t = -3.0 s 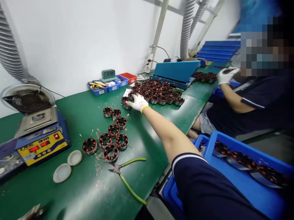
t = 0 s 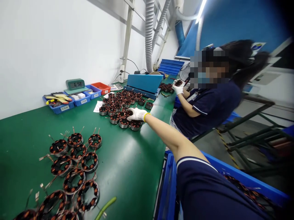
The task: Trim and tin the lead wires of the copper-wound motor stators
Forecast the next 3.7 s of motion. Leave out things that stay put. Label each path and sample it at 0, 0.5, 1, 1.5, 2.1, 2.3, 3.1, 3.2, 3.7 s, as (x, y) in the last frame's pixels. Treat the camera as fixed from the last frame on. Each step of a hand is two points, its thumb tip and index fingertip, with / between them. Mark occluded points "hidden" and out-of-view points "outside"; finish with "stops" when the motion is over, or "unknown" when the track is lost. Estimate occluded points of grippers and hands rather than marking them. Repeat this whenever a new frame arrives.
copper-wound motor stator with lead wires: (27, 216) (27, 216) (27, 216) outside hidden hidden hidden hidden hidden
bunch of copper-wound motor stators: (127, 120) (104, 140) (82, 178) stops
right hand: (129, 116)/(130, 113) (101, 133)/(103, 126) (58, 171)/(68, 140) outside unknown

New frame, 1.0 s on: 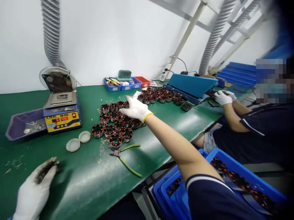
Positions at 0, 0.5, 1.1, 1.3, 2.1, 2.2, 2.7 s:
copper-wound motor stator with lead wires: (97, 131) (97, 130) (34, 173) (42, 175) (41, 181) (50, 179) (61, 210)
right hand: (119, 113)/(124, 102) (91, 139)/(94, 136) (39, 193)/(53, 165) (51, 177)/(56, 177) (60, 178)/(65, 182) (58, 188)/(62, 185) (34, 204)/(47, 194)

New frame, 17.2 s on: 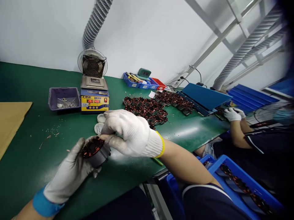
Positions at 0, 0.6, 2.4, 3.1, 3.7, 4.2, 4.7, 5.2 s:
copper-wound motor stator with lead wires: (96, 152) (95, 146) (93, 150) (94, 146) (117, 150) (111, 167) (118, 167) (123, 149)
left hand: (88, 136)/(102, 141) (98, 139)/(98, 135) (80, 135)/(87, 143) (99, 147)/(85, 134) (91, 156)/(95, 140) (83, 144)/(90, 142) (110, 156)/(98, 169) (100, 143)/(94, 152)
right hand: (100, 136)/(103, 138) (108, 136)/(104, 131) (101, 146)/(103, 145) (126, 137)/(124, 136) (113, 170)/(108, 138) (119, 191)/(105, 155) (118, 198)/(113, 153) (125, 159)/(117, 137)

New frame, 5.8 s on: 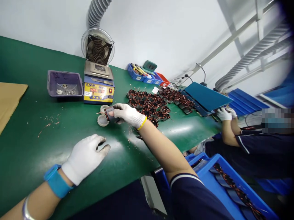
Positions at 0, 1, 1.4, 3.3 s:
copper-wound motor stator with lead wires: (112, 114) (114, 113) (118, 63) (107, 83)
left hand: (105, 145)/(104, 142) (105, 146)/(104, 143) (105, 149)/(105, 146) (110, 143)/(103, 128)
right hand: (108, 113)/(109, 112) (111, 120)/(113, 105) (113, 71)/(119, 60) (100, 82)/(105, 78)

